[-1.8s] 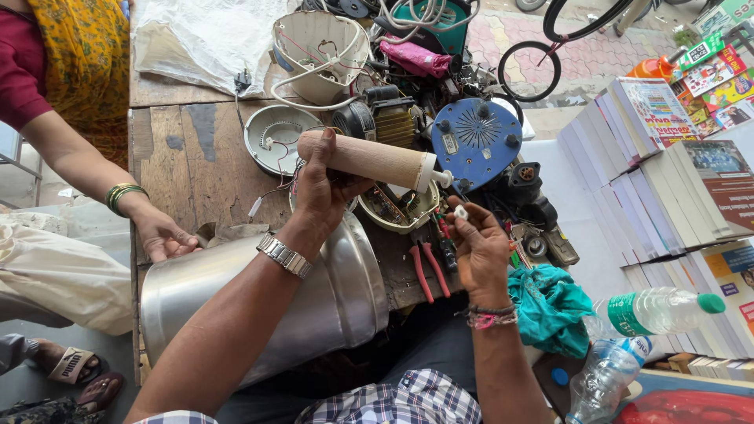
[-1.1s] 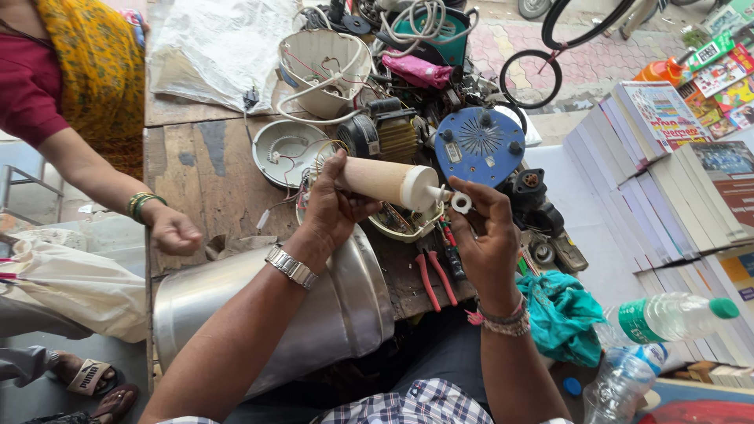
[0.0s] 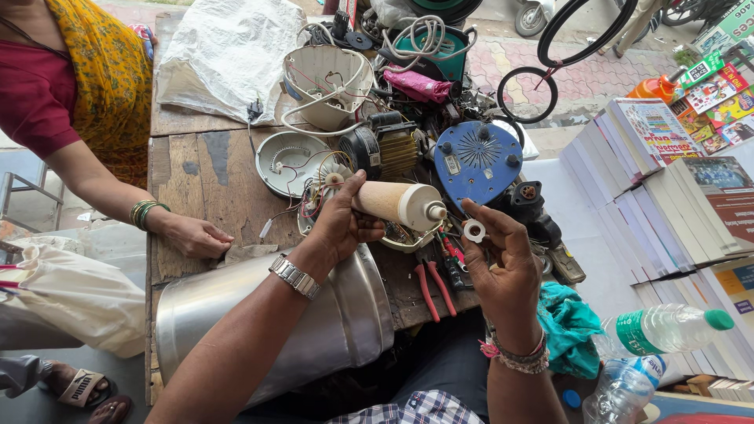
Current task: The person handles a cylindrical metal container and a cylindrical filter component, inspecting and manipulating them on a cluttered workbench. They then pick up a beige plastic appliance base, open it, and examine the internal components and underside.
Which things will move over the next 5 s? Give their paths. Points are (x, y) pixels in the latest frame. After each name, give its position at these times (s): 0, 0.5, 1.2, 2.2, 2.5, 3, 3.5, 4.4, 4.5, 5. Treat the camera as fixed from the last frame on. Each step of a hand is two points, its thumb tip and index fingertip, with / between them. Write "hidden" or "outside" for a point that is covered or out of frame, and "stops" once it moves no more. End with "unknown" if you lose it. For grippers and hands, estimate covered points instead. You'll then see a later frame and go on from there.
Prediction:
ceramic filter candle with white cap: (391, 201) (397, 214) (384, 215) (375, 213) (376, 216) (376, 218) (378, 219) (385, 221) (384, 220) (400, 218)
small white plastic nut: (474, 231) (467, 235) hidden (455, 245) (457, 247) (458, 249) (456, 250) (460, 252) (457, 254) hidden
left hand: (360, 171)/(376, 196) (361, 183)/(370, 199) (352, 183)/(337, 191) (338, 198)/(323, 173) (342, 189)/(327, 190) (342, 200)/(328, 181) (342, 202)/(330, 183) (353, 203)/(337, 183) (352, 202)/(336, 182) (368, 201)/(350, 166)
right hand: (463, 238)/(482, 211) (464, 247)/(477, 212) (464, 253)/(463, 223) (452, 252)/(450, 231) (454, 253)/(459, 230) (451, 262)/(457, 240) (464, 260)/(455, 249) (461, 265)/(452, 250) (458, 255)/(447, 253) (469, 239)/(449, 257)

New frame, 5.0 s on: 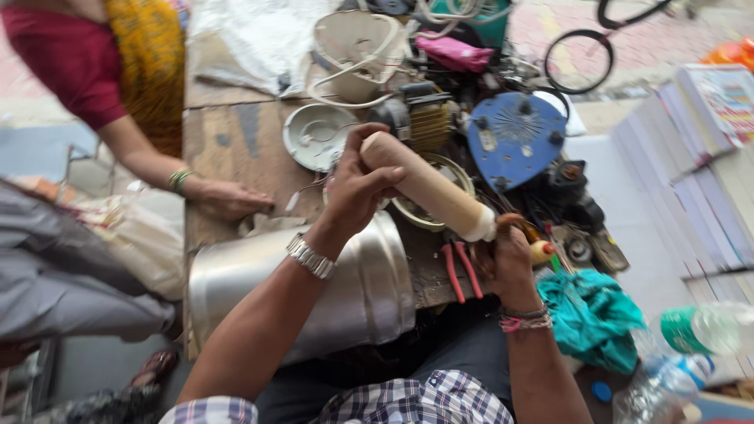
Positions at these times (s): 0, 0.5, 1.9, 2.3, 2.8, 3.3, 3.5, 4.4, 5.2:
stainless steel cylindrical container: (302, 292) (302, 292) (302, 292) (294, 296) (291, 294) (287, 289) (279, 290) (282, 294) (273, 302)
ceramic filter candle with white cap: (429, 187) (228, 105) (255, 117) stops
left hand: (397, 169)/(380, 132) (190, 100)/(191, 114) (126, 261)/(133, 269) (276, 308)/(274, 315) (283, 311)/(281, 319) (266, 313)/(264, 321) (264, 308)/(262, 316) (264, 295)/(261, 303) (252, 302)/(248, 309)
right hand: (501, 214)/(478, 231) (327, 328)/(329, 297) (402, 285)/(402, 280) (387, 268)/(382, 270) (384, 260)/(384, 255) (380, 265)/(371, 262) (373, 267)/(366, 265) (376, 263)/(370, 262) (375, 275)/(370, 274)

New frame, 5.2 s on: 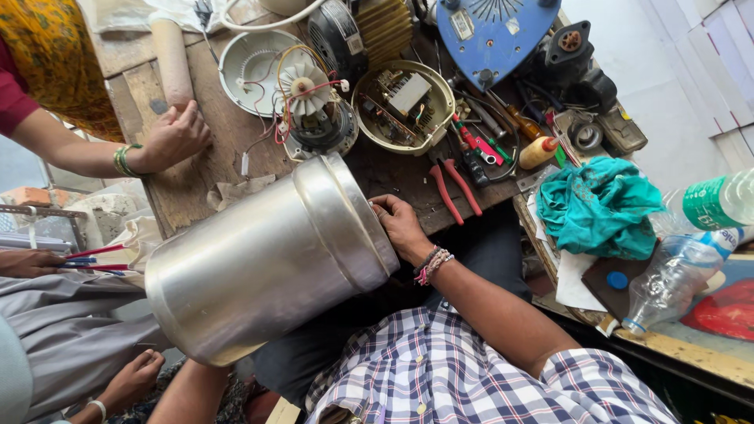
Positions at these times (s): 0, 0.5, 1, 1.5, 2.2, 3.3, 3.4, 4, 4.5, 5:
ceramic filter candle with blue cap: hidden hidden hidden hidden hidden hidden hidden (51, 333) (0, 193) (354, 110)
small white plastic nut: hidden hidden hidden hidden hidden (392, 192) (395, 193) (408, 174) (416, 155) (467, 102)
left hand: (256, 261)/(255, 268) (254, 261)/(252, 268) (254, 255)/(252, 262) (260, 251)/(257, 258) (253, 254)/(251, 260) (249, 256)/(247, 263) (231, 263)/(232, 267) outside/(22, 337) outside (305, 97)/(316, 90)
right hand: (371, 206)/(366, 205) (372, 206)/(367, 204) (372, 208)/(368, 206) (373, 205)/(368, 202) (374, 205)/(368, 205) (394, 189)/(388, 189) (397, 189)/(390, 188) (413, 171)/(405, 168) (425, 152)/(416, 143) (474, 104)/(470, 87)

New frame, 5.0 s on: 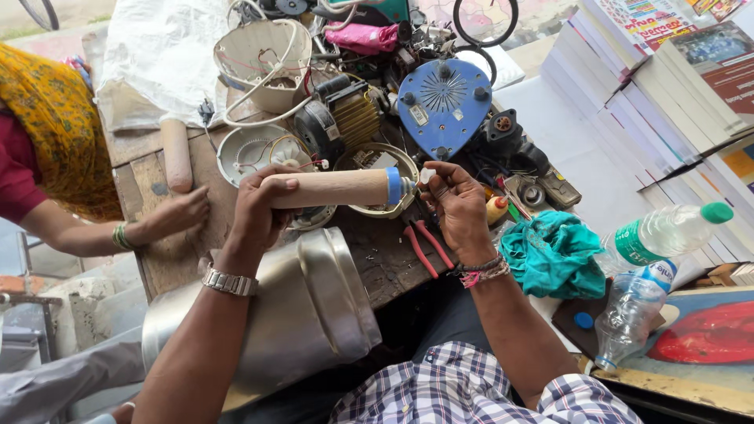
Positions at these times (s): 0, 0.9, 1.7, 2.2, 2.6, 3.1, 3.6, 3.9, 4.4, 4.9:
ceramic filter candle with blue cap: (332, 188) (339, 185) (350, 183) (352, 194) (355, 212) (354, 211) (353, 208) (353, 210) (352, 212) (239, 109)
small white plastic nut: (426, 177) (422, 181) (432, 177) (431, 183) (427, 190) (427, 193) (426, 190) (428, 194) (425, 199) hidden
left hand: (290, 180)/(300, 174) (300, 175)/(306, 176) (300, 168)/(316, 170) (308, 170)/(321, 180) (304, 163)/(325, 175) (343, 212)/(343, 201) (339, 214)/(339, 196) (337, 217)/(336, 198) (337, 218)/(336, 200) (212, 145)/(219, 135)
right hand: (433, 178)/(428, 165) (427, 185)/(419, 172) (432, 187)/(431, 168) (431, 194)/(430, 176) (426, 199)/(424, 180) (435, 197)/(427, 179) (443, 203)/(432, 190) (444, 190)/(432, 205) (437, 211)/(427, 198) (394, 236)/(390, 233)

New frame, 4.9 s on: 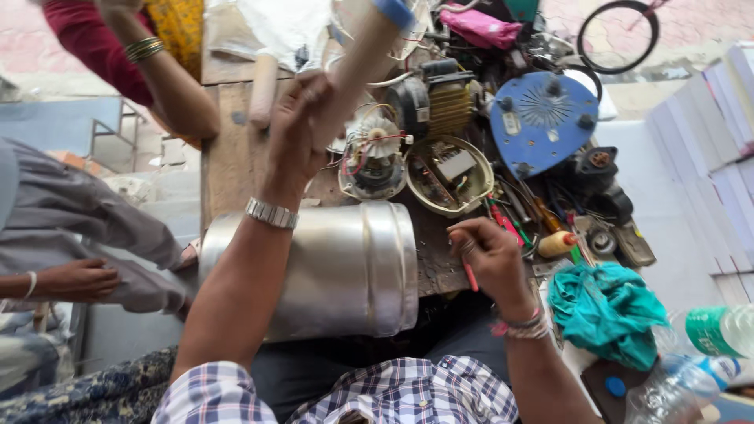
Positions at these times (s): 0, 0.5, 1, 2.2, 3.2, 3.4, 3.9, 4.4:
stainless steel cylindrical container: (309, 271) (309, 271) (309, 271) (298, 263) (321, 272) (376, 272) (383, 242) (383, 242)
ceramic filter candle with blue cap: (359, 65) (270, 122) (281, 135) (283, 95) stops
left hand: (322, 92)/(327, 84) (261, 105)/(257, 107) (283, 134)/(277, 138) (233, 113)/(236, 123) (399, 363)/(407, 304) (452, 362)/(459, 296) (330, 353)/(299, 301) (386, 245)/(376, 178)
right hand: (456, 236)/(452, 232) (350, 299)/(351, 279) (350, 304)/(347, 292) (354, 315)/(349, 303) (419, 271)/(402, 268) (442, 283)/(432, 274) (484, 327)/(511, 273) (392, 259)/(392, 186)

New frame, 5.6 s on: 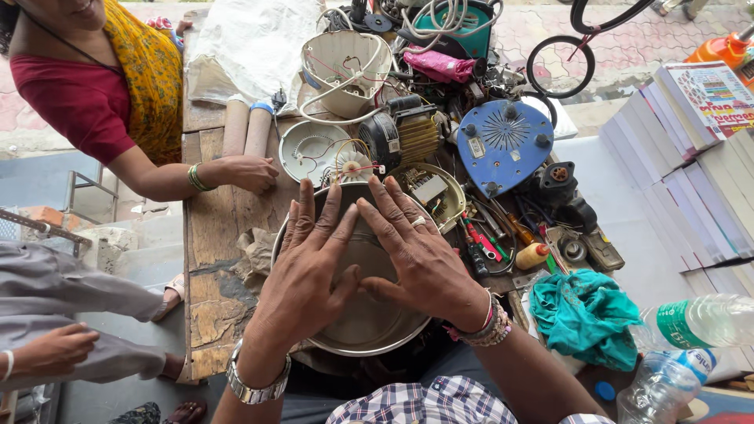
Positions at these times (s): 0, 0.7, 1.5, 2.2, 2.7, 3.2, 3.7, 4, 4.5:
left hand: (353, 270)/(349, 202) (326, 231)/(304, 184) (327, 236)/(310, 193) (336, 256)/(339, 238) (350, 263)/(344, 259) (348, 293)/(353, 219) (325, 242)/(271, 178) (331, 239)/(266, 173) (339, 243)/(288, 173)
right hand: (360, 288)/(363, 201) (358, 294)/(365, 206) (355, 291)/(362, 206) (366, 281)/(359, 263) (374, 272)/(360, 259) (369, 266)/(364, 258) (361, 257)/(387, 180) (363, 252)/(397, 176) (364, 253)/(396, 175)

